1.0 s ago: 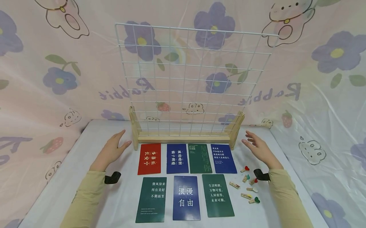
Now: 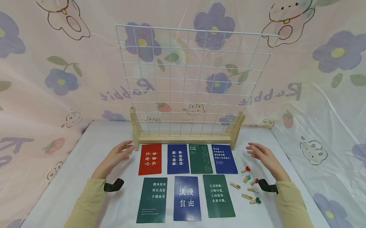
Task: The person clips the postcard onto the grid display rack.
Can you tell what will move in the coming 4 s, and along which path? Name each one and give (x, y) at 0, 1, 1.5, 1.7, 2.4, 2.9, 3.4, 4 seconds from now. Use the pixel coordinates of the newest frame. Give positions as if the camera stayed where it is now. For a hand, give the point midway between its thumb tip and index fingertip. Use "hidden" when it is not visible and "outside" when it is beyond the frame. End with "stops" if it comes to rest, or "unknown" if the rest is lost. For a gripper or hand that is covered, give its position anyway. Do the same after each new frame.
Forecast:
left hand: (134, 145) (139, 152) (141, 154) stops
right hand: (252, 146) (252, 157) (251, 158) (251, 158) stops

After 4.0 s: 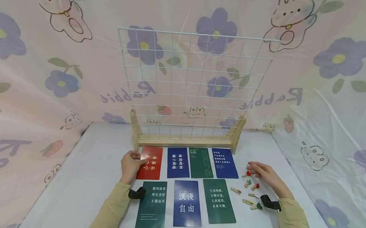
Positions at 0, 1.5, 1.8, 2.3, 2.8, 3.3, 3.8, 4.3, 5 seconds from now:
red postcard: (149, 163) (147, 159) (147, 159) (148, 159) (149, 157) (148, 156) (148, 156) (148, 156) (150, 153)
wooden clip with red heart: (246, 174) (246, 174) (246, 174) (246, 173) (246, 173) (244, 172) (242, 170) (241, 168) (235, 160)
left hand: (144, 158) (142, 155) (142, 155) (142, 155) (141, 154) (139, 152) (140, 152) (140, 151) (141, 148)
right hand: (252, 165) (249, 173) (249, 174) (250, 176) (250, 175) (249, 173) (246, 171) (244, 167) (239, 159)

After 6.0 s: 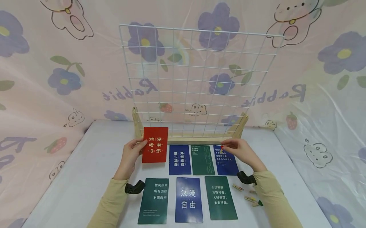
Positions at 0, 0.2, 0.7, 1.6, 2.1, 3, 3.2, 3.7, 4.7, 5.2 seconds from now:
red postcard: (155, 144) (156, 144) (158, 139) (155, 127) (156, 119) (154, 106) (152, 102) (151, 90) (148, 77) (149, 72)
wooden clip with red heart: (222, 149) (218, 148) (210, 137) (195, 118) (192, 109) (186, 93) (185, 91) (181, 83) (173, 59) (166, 52)
left hand: (146, 140) (147, 139) (149, 135) (145, 122) (146, 115) (143, 102) (141, 98) (139, 86) (136, 71) (138, 67)
right hand: (224, 147) (221, 146) (212, 136) (197, 115) (195, 107) (189, 90) (188, 88) (184, 79) (176, 54) (170, 47)

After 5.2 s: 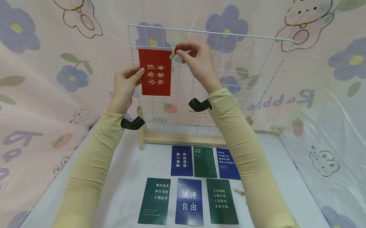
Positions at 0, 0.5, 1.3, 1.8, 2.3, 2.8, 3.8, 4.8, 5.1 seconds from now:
wooden clip with red heart: (174, 53) (172, 47) (167, 44) (164, 40) (161, 42) (158, 44) stops
right hand: (178, 48) (174, 41) (170, 38) (167, 35) (163, 36) (160, 37) stops

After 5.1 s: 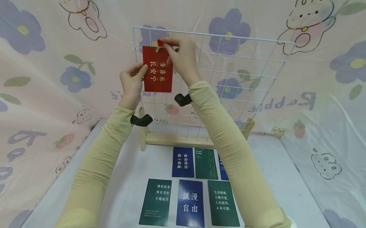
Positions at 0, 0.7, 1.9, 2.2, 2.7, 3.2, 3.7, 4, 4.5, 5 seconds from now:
left hand: (147, 62) (145, 63) (142, 85) (144, 92) (157, 107) (163, 119) (166, 129) (168, 136) (172, 145) (172, 150)
right hand: (162, 40) (169, 51) (196, 81) (198, 92) (210, 107) (224, 117) (236, 125) (242, 134) (248, 149) (251, 159)

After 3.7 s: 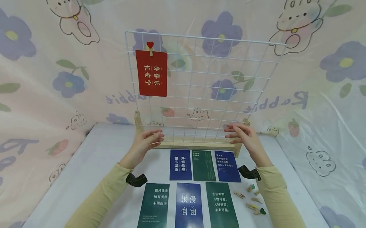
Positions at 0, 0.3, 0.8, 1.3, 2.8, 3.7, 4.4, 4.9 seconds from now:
left hand: (161, 132) (164, 139) (168, 149) (169, 154) (173, 153) (173, 153) (173, 155) (174, 156)
right hand: (232, 126) (238, 135) (245, 150) (248, 160) (263, 177) (261, 180) stops

